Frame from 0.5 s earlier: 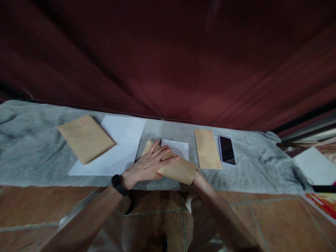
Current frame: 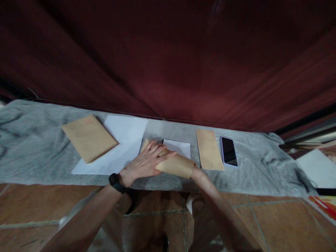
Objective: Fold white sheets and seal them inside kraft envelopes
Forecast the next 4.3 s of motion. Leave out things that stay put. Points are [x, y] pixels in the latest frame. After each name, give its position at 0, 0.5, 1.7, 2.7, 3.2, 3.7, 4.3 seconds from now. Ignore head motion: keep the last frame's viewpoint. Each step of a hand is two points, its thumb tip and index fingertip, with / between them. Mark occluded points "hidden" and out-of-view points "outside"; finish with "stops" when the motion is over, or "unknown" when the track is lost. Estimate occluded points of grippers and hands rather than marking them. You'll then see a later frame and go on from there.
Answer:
kraft envelope: [169, 160] [161, 153] [148, 148] [164, 154] [165, 159] [161, 154] [148, 148]
left hand: [159, 168]/[174, 154] [155, 162]/[167, 144] [147, 160]/[152, 137] [154, 161]/[163, 144] [158, 168]/[170, 152] [158, 166]/[170, 149] [149, 158]/[152, 136]

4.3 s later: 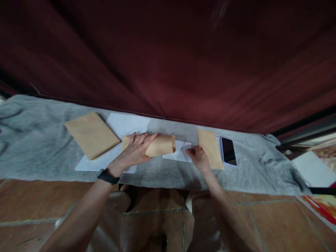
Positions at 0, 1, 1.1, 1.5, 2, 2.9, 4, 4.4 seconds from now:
kraft envelope: [151, 146] [149, 144] [149, 144] [148, 143] [152, 144] [160, 147] [161, 147] [164, 144]
folded white sheet: [178, 151] [196, 137] [194, 139] [187, 144] [184, 146] [184, 145] hidden hidden
left hand: [152, 156]/[156, 134] [149, 154]/[155, 133] [150, 154]/[154, 133] [150, 153]/[155, 132] [154, 155]/[159, 134] [161, 158]/[168, 137] [163, 158]/[169, 137] [164, 156]/[170, 137]
right hand: [188, 151]/[193, 150] [205, 143]/[204, 146] [203, 143]/[202, 148] [197, 147]/[199, 152] [190, 149]/[188, 150] [181, 150]/[178, 151] [182, 149]/[183, 148] [183, 147]/[183, 148]

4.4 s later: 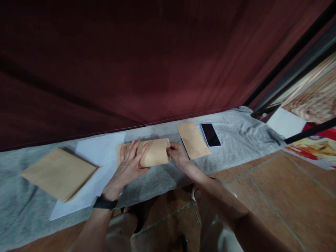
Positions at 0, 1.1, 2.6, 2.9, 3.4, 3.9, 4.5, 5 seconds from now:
kraft envelope: [144, 153] [155, 142] [155, 148] stops
left hand: [148, 166]/[147, 145] [157, 160]/[153, 152] [154, 172]/[161, 166] [156, 161]/[161, 155] [159, 135]/[161, 128] [162, 144]/[164, 135] [167, 171]/[171, 159] [159, 160]/[164, 150]
right hand: [164, 149]/[166, 150] [168, 155]/[171, 154] [167, 168]/[159, 166] [166, 165]/[160, 165] [167, 164]/[161, 166] [166, 163]/[164, 166] [173, 153]/[168, 154] [172, 154]/[168, 155]

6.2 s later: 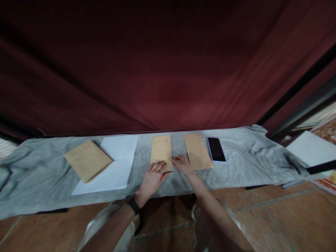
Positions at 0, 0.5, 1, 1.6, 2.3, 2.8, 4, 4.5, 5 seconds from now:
kraft envelope: [162, 153] [161, 153] [161, 152] [161, 153] [162, 139] [164, 155] stops
left hand: [168, 175]/[168, 166] [164, 168]/[166, 166] [158, 167]/[155, 155] [156, 170]/[153, 170] [159, 160]/[159, 164] [162, 171]/[157, 170] [172, 151]/[174, 143] [175, 176]/[179, 164] [176, 187]/[180, 174]
right hand: [174, 159]/[173, 165] [172, 161]/[171, 159] [161, 172]/[159, 170] [160, 185]/[166, 168] [171, 157]/[168, 159] [167, 169]/[164, 173] [177, 166]/[172, 166] [179, 160]/[175, 160] [179, 159]/[176, 163]

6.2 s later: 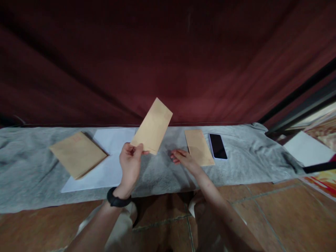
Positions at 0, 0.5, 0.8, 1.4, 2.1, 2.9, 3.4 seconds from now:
kraft envelope: [152, 127] [161, 147] [164, 152] stops
left hand: [143, 145]/[138, 150] [161, 165]/[158, 161] [161, 168]/[156, 169] [157, 170]/[154, 165] [171, 143]/[172, 136] [172, 167]/[177, 158] [172, 174]/[176, 163]
right hand: [173, 152]/[171, 154] [170, 158]/[172, 159] [174, 162]/[176, 164] [164, 172]/[163, 159] [167, 171]/[163, 160] [171, 168]/[174, 161] [173, 170]/[175, 164]

